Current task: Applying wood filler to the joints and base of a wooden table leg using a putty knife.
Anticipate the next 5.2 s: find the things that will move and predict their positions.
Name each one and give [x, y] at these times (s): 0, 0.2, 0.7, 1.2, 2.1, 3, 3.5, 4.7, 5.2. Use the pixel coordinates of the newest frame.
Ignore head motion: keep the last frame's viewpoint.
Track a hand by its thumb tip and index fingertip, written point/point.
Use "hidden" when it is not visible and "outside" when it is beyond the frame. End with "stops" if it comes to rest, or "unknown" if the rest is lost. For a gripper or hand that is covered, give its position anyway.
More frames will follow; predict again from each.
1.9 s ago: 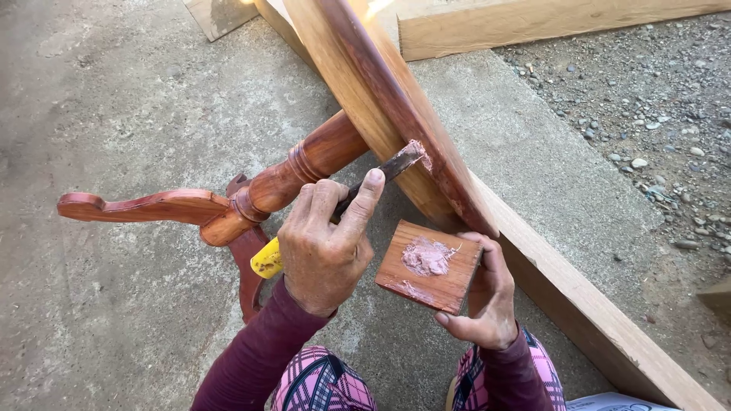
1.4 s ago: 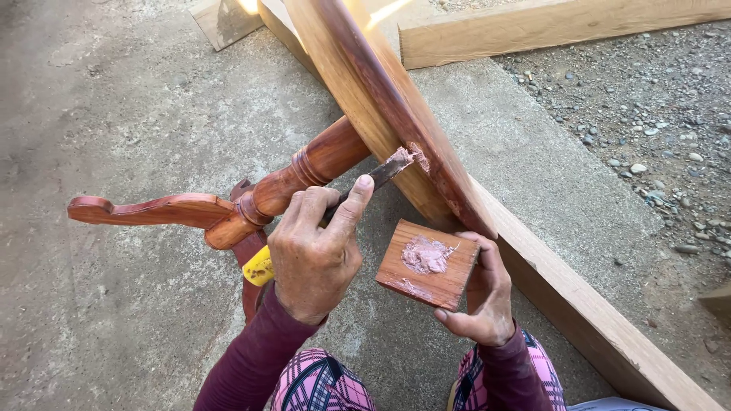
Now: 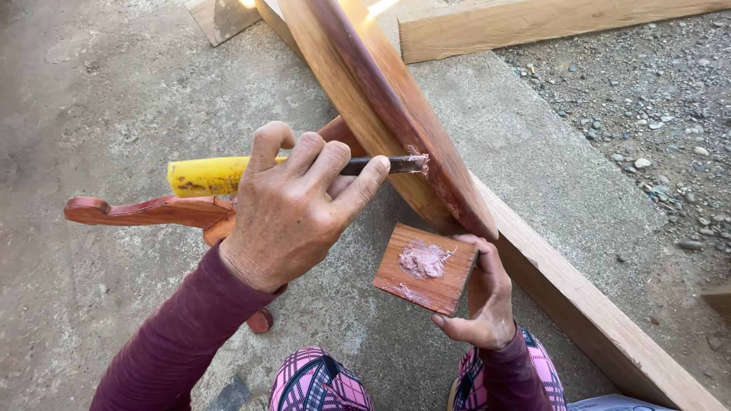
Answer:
yellow-handled putty knife: [295, 171] [296, 162] [294, 163] [299, 121] [289, 110] [305, 187] [322, 202] [312, 218] [330, 220]
left hand: [346, 178]/[379, 158] [349, 172]/[377, 155] [355, 178]/[379, 162] [371, 161]/[391, 147] [365, 150]/[380, 138] [326, 194]/[358, 150] [350, 207]/[375, 164] [344, 216]/[369, 175] [358, 206]/[360, 169]

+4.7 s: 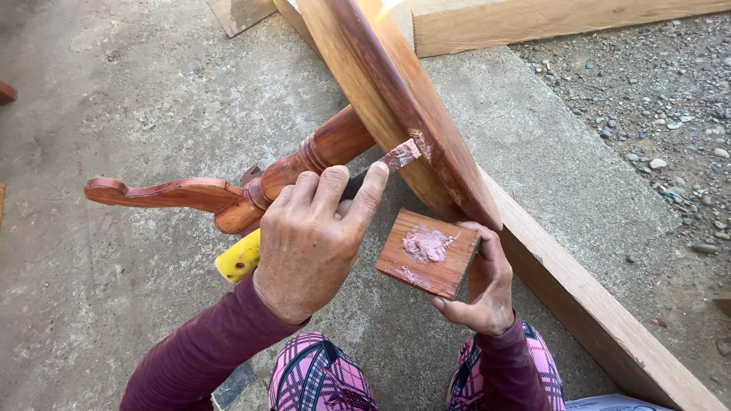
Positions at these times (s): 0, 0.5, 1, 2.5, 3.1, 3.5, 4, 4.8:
yellow-handled putty knife: [320, 205] [337, 207] [340, 196] [345, 198] [351, 208] [350, 201] [353, 205] [361, 284]
left hand: [352, 204]/[378, 163] [366, 194]/[369, 157] [372, 192]/[375, 155] [376, 194]/[378, 154] [379, 204]/[378, 167] [380, 197]/[381, 155] [385, 201]/[386, 160] [382, 272]/[376, 237]

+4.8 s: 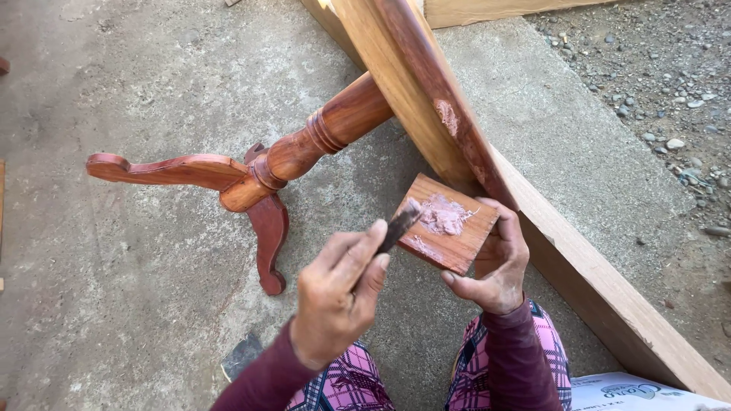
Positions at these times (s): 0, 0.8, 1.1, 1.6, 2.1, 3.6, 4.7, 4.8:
yellow-handled putty knife: [363, 269] [293, 252] [315, 281] [331, 297] [339, 292] [339, 293] [335, 280] [337, 283]
wooden block with pink filler: [442, 224] [373, 220] [358, 253] [357, 264] [355, 262] [358, 255] stops
left hand: [385, 257]/[380, 220] [298, 244]/[297, 225] [317, 279]/[316, 264] [334, 294]/[330, 282] [342, 289]/[338, 278] [342, 290]/[338, 279] [336, 278]/[333, 268] [338, 283]/[334, 273]
right hand: [445, 273]/[478, 200] [372, 244]/[395, 208] [355, 271]/[375, 243] [352, 279]/[375, 245] [351, 277]/[370, 247] [357, 262]/[373, 243] [358, 258]/[374, 239] [359, 254]/[373, 240]

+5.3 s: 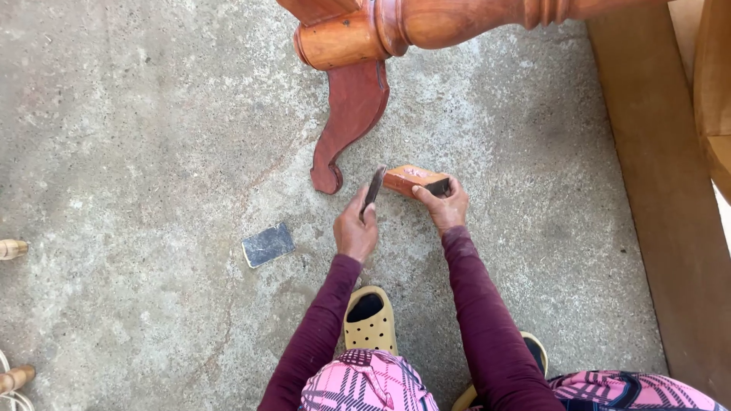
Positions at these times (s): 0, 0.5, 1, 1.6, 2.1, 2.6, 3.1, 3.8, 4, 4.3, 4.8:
yellow-handled putty knife: [364, 209] [373, 207] [371, 199] [365, 220] [368, 209] [369, 204] [377, 201] [367, 205] [364, 211] [370, 208] [362, 212]
left hand: [371, 207]/[363, 184] [381, 204]/[380, 182] [373, 198]/[372, 176] [372, 215]/[374, 195] [372, 210]/[375, 185] [373, 205]/[373, 181] [382, 209]/[376, 185] [373, 203]/[368, 178] [377, 202]/[374, 176] [382, 208]/[380, 180] [366, 214]/[367, 187]

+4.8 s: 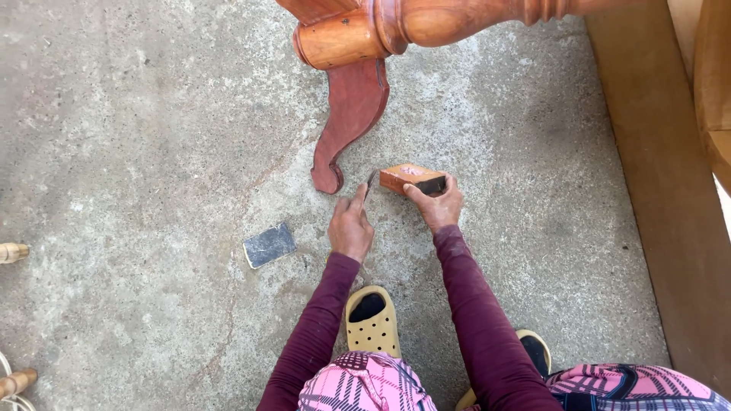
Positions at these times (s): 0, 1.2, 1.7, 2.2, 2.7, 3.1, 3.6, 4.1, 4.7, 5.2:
yellow-handled putty knife: [358, 210] [354, 187] [359, 197] [315, 195] [307, 176] [319, 184] [315, 198] [327, 192] [336, 173] [332, 177]
wooden block with pink filler: [412, 180] [463, 183] [470, 186] [454, 175] [450, 175] [455, 178] [458, 182] [449, 178] [449, 176] [456, 180]
left hand: [362, 212]/[363, 185] [383, 184]/[382, 190] [394, 193]/[381, 194] [347, 189]/[346, 180] [346, 188]/[348, 188] [365, 194]/[364, 194] [363, 206]/[361, 205] [380, 204]/[392, 175] [382, 193]/[387, 178] [367, 203]/[392, 189]
right hand: [408, 187]/[432, 175] [451, 212]/[493, 167] [458, 213]/[502, 170] [448, 204]/[486, 145] [445, 217]/[476, 139] [451, 221]/[485, 143] [469, 210]/[495, 147] [478, 171]/[469, 134] [481, 155]/[467, 137] [483, 151]/[472, 142]

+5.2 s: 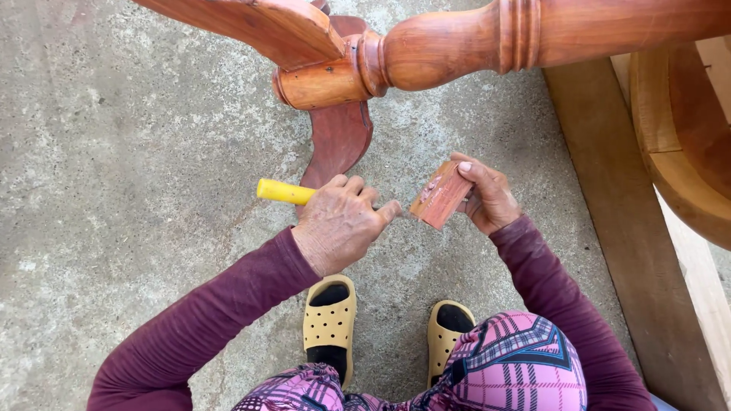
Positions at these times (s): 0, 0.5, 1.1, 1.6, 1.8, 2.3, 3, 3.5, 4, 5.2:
yellow-handled putty knife: [335, 203] [258, 171] [278, 154] [296, 151] [296, 152] [296, 152] [292, 154] [274, 154] [215, 107] [216, 87]
wooden block with pink filler: [442, 193] [455, 217] [418, 255] [422, 246] [423, 241] stops
left hand: [371, 225]/[393, 209] [271, 160]/[275, 132] [286, 136]/[274, 109] [300, 135]/[287, 108] [300, 135]/[288, 109] [300, 132]/[288, 108] [298, 134]/[291, 110] [283, 135]/[280, 115] [248, 102]/[267, 94] [257, 90]/[273, 82]
right hand: [467, 165]/[452, 156] [464, 191]/[454, 166] [426, 231]/[410, 206] [431, 222]/[416, 199] [432, 216]/[418, 196] [430, 215]/[418, 194] stops

